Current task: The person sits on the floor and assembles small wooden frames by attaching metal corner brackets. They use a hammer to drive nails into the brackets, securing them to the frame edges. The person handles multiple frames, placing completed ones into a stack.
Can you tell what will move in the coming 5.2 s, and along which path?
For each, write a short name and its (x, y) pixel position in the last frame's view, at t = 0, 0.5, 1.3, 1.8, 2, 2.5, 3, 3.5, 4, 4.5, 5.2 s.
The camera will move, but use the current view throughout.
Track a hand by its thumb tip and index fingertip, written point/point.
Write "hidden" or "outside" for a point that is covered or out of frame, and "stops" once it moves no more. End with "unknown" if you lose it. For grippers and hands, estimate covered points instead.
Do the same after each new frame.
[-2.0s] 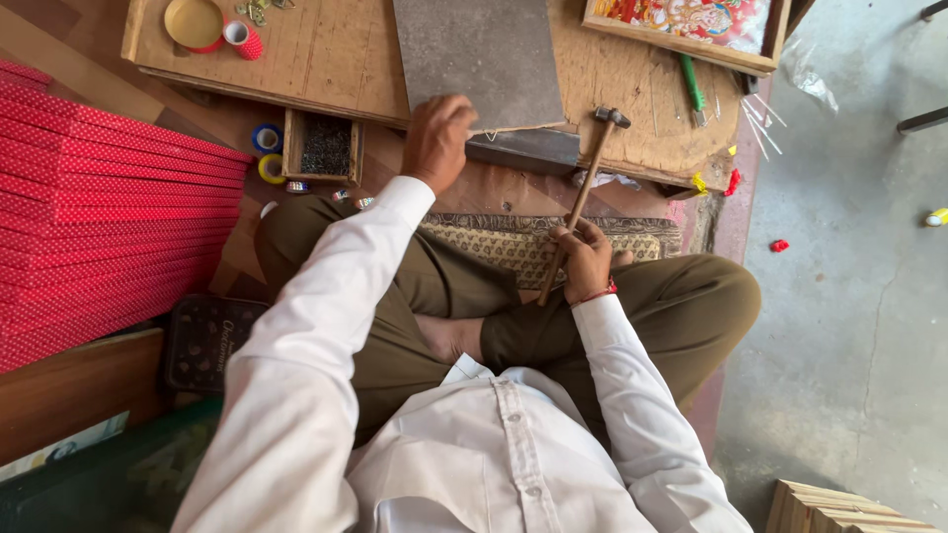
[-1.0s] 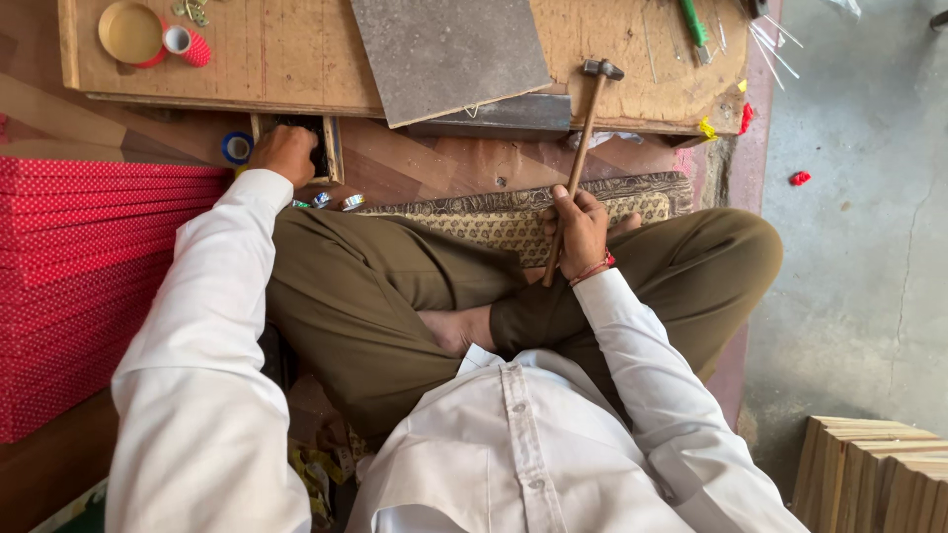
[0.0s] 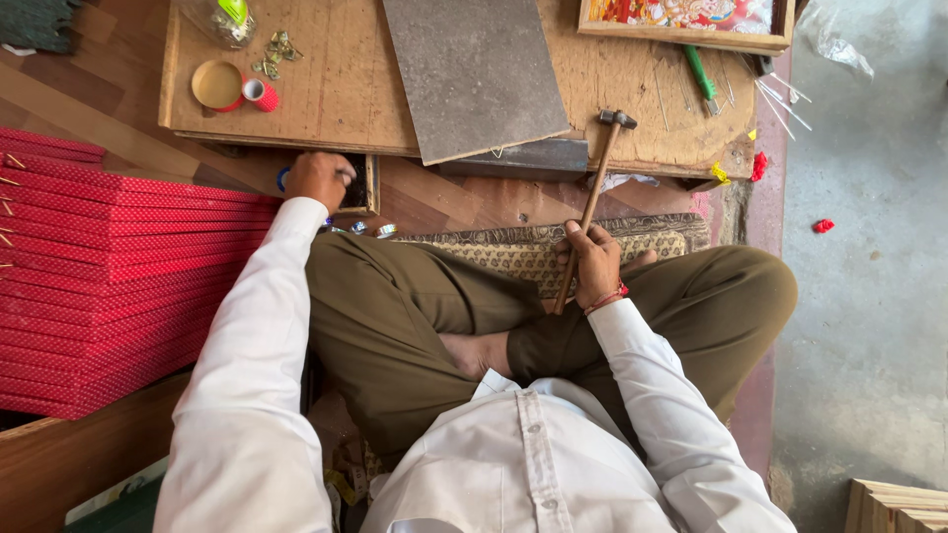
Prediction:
wooden-handled hammer: (592, 201) (597, 203) (550, 203) (547, 201) (549, 207) (542, 198) (543, 207) (582, 195) (589, 207) stops
wooden picture frame with grey backing: (476, 67) (476, 94) (483, 93) (476, 100) (481, 101) (482, 102) (482, 101) (472, 113) (472, 113) (472, 113) (462, 111)
left hand: (345, 171)/(353, 168) (485, 131)/(488, 135) (497, 145)/(495, 142) (502, 145)/(500, 144) (500, 143)/(498, 143) (483, 136)/(479, 136) (483, 136)/(480, 136) (422, 122)/(422, 112) (356, 192)/(358, 180) (356, 181)/(354, 178) (529, 129)/(531, 132)
right hand: (572, 224)/(567, 229) (574, 230)/(573, 232) (566, 263)/(570, 255) (567, 264)/(574, 247) (567, 261)/(573, 247) (565, 261)/(570, 246) (573, 256)/(581, 241) (589, 249)/(585, 246) (599, 245)/(579, 249) (600, 245)/(577, 243) (591, 244)/(566, 246)

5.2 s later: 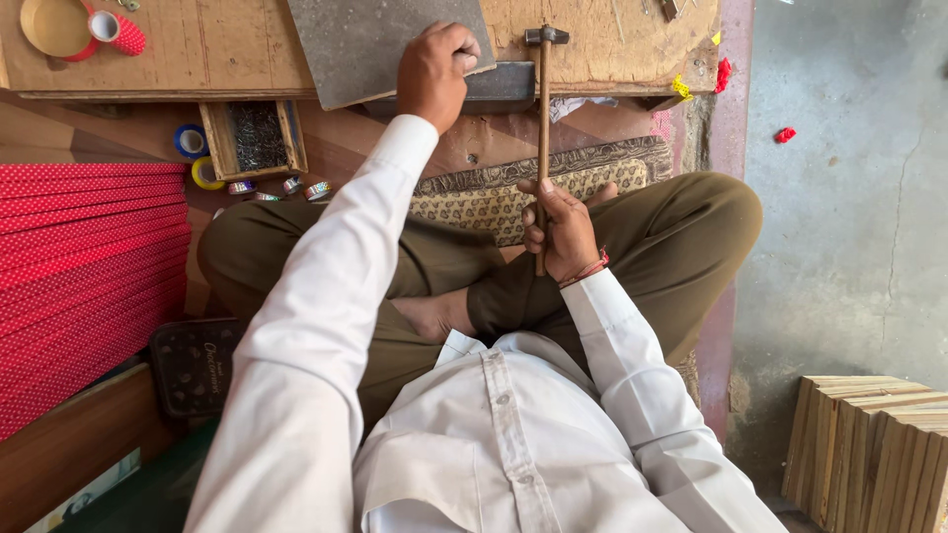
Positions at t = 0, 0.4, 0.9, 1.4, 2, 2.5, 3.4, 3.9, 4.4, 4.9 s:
wooden-handled hammer: (544, 144) (541, 142) (526, 126) (535, 126) (509, 136) (527, 136) (545, 150) (546, 155) stops
wooden picture frame with grey backing: (382, 36) (383, 39) (386, 44) (388, 40) (383, 38) (385, 42) (401, 32) outside hidden hidden
left hand: (467, 52)/(470, 56) (475, 62)/(472, 61) (478, 65)/(478, 65) (472, 61)/(471, 58) (460, 60)/(455, 61) (464, 56)/(458, 54) (443, 128)/(435, 120) (352, 42)/outside unknown
right hand: (548, 182)/(522, 186) (544, 184)/(522, 190) (541, 208)/(552, 184) (547, 211)/(555, 188) (536, 210)/(542, 193) (543, 207)/(549, 194) (538, 185)/(529, 178) (538, 184)/(530, 177) (536, 188)/(528, 179) (590, 124)/(598, 106)

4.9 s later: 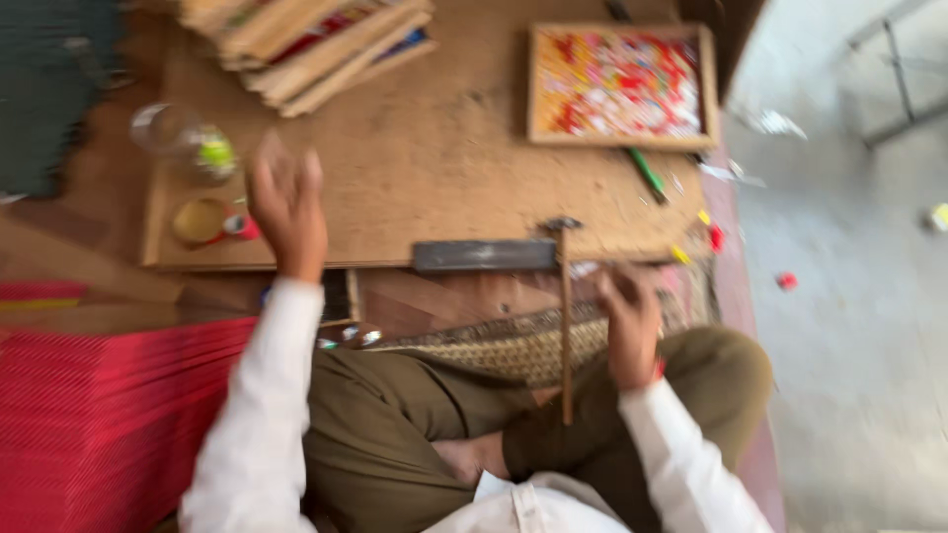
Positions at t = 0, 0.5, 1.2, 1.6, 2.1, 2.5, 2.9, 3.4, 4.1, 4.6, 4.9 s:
wooden frame with red deity picture: (622, 84) (617, 81) (577, 77) (494, 155) (496, 164) (490, 172) (494, 172) (495, 165) (496, 164) (479, 166) (470, 178)
left hand: (311, 158)/(274, 137) (395, 256)/(388, 252) (422, 258)/(417, 263) (287, 208)/(284, 193) (274, 169)/(280, 166) (278, 178)/(277, 165) (297, 176)/(304, 179) (299, 182)/(296, 181) (293, 178)/(296, 175) (406, 59)/(407, 71) (463, 82)/(462, 67)
right hand: (606, 283)/(611, 267) (674, 110)/(676, 122) (659, 73)/(660, 56) (578, 143)/(582, 132) (581, 158)/(578, 144) (573, 158)/(570, 150) (575, 161)/(577, 159) (572, 151)/(579, 150) (573, 149)/(577, 148) (556, 141)/(565, 114) (507, 112)/(519, 69)

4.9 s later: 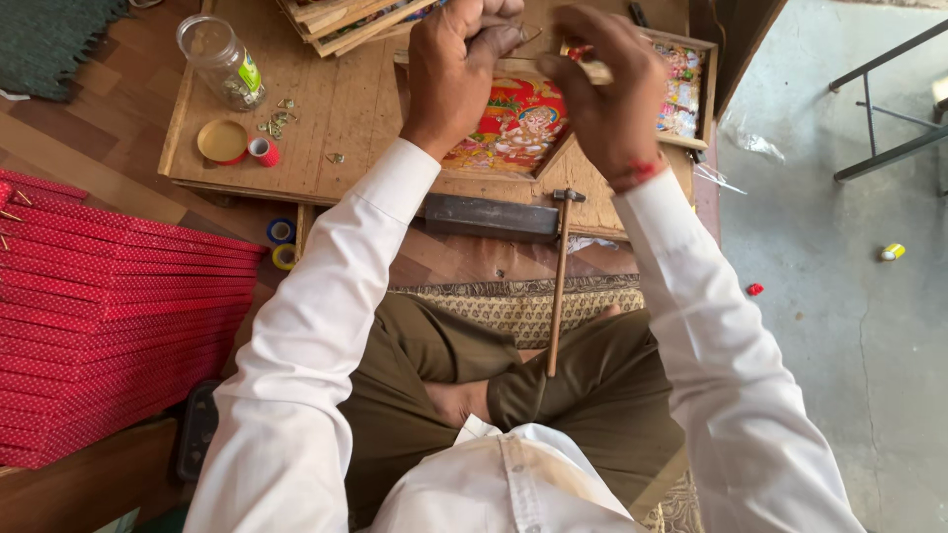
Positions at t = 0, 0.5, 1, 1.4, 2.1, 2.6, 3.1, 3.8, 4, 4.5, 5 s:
wooden frame with red deity picture: (501, 121) (508, 118) (506, 116) (506, 114) (512, 112) (512, 109) (513, 110) (515, 112) (511, 112) (512, 102) (510, 119)
small metal hanger bracket: hidden (544, 25) (520, 52) (507, 53) hidden hidden (505, 43) (505, 45) (509, 36) hidden hidden
left hand: (511, 27)/(513, 11) (492, 64)/(495, 53) (493, 65)/(487, 71) (490, 73)/(487, 73) (495, 59)/(491, 61) (493, 57)/(492, 57) (495, 59)/(492, 54) (497, 57)/(493, 56) (496, 54)/(493, 49) (489, 32)/(485, 19) (458, 119)/(464, 123)
right hand: (548, 58)/(566, 17) (561, 14)/(556, 6) (539, 40)/(537, 40) (536, 47)/(531, 44) (542, 33)/(533, 35) (538, 26)/(525, 30) (531, 27)/(521, 29) (530, 34)/(511, 27) (626, 20)/(621, 0) (544, 289)/(553, 270) (553, 284)/(559, 269)

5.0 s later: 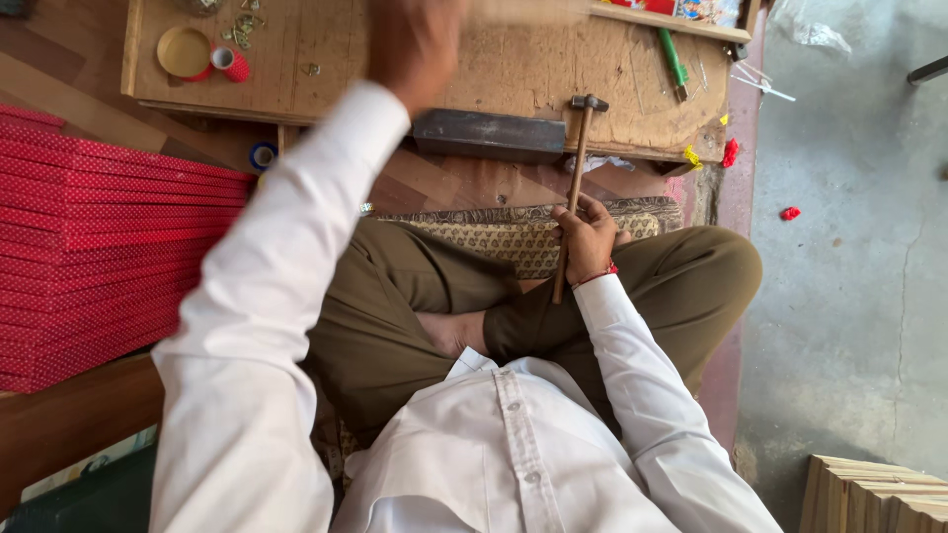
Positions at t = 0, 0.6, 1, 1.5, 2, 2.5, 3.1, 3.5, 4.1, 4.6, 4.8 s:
wooden-handled hammer: (575, 191) (574, 190) (574, 193) (581, 207) (589, 190) (589, 190) (589, 190) (589, 190) (584, 200) (546, 183) (531, 187)
wooden frame with red deity picture: (504, 7) (463, 73) (462, 81) stops
left hand: (446, 13)/(453, 18) (458, 129)/(468, 117) (327, 152)/(328, 143) (321, 173)/(329, 169) (320, 166)/(326, 163) (336, 118)/(340, 118) (475, 113)/(474, 109) (463, 110)/(464, 104) (469, 118)/(469, 118) stops
right hand: (559, 209)/(567, 193) (559, 210)/(565, 196) (557, 210)/(564, 198) (564, 222)/(570, 210) (474, 135)/(477, 138) (482, 132)/(481, 141) (485, 131)/(484, 141) (566, 174)/(573, 168) (566, 228)/(562, 229) (540, 246)/(541, 240) (532, 252)/(537, 245)

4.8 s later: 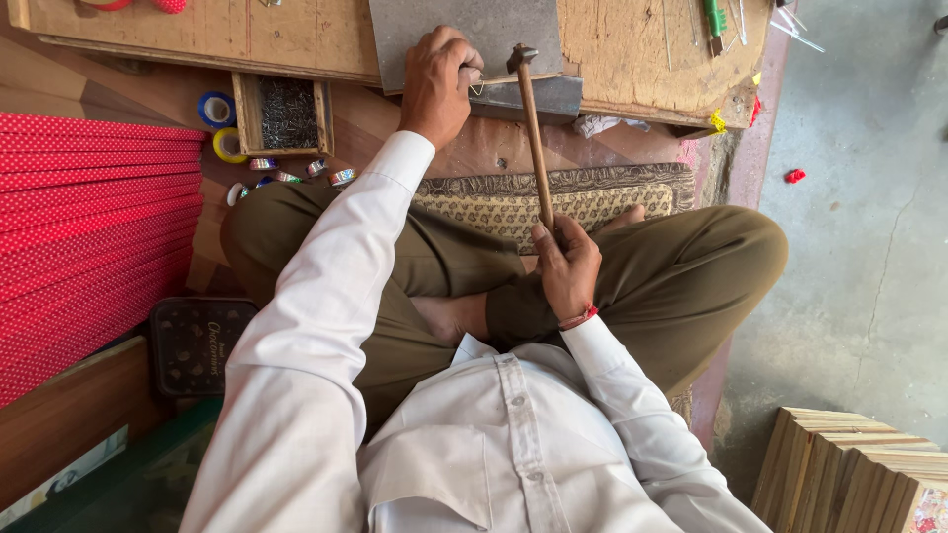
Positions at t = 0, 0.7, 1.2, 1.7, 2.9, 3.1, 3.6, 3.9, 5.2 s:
wooden-handled hammer: (538, 152) (538, 153) (538, 154) (537, 154) (531, 156) (577, 120) (523, 148) (540, 153) (576, 199)
wooden frame with red deity picture: (468, 21) (469, 19) (468, 23) (471, 22) (471, 25) (475, 33) (468, 19) (470, 18) outside
left hand: (471, 68)/(472, 72) (464, 55)/(466, 52) (471, 67)/(472, 70) (472, 74)/(475, 72) (456, 67)/(453, 70) (456, 69)/(452, 75) (455, 70)/(451, 76) (455, 74)/(451, 71) outside
right hand: (537, 227)/(541, 218) (534, 222)/(537, 215) (533, 223)/(534, 215) (543, 222)/(556, 208) (548, 214)/(554, 198) (577, 216)/(591, 194) (547, 220)/(555, 203) (553, 216)/(550, 217) (699, 79)/(671, 81)

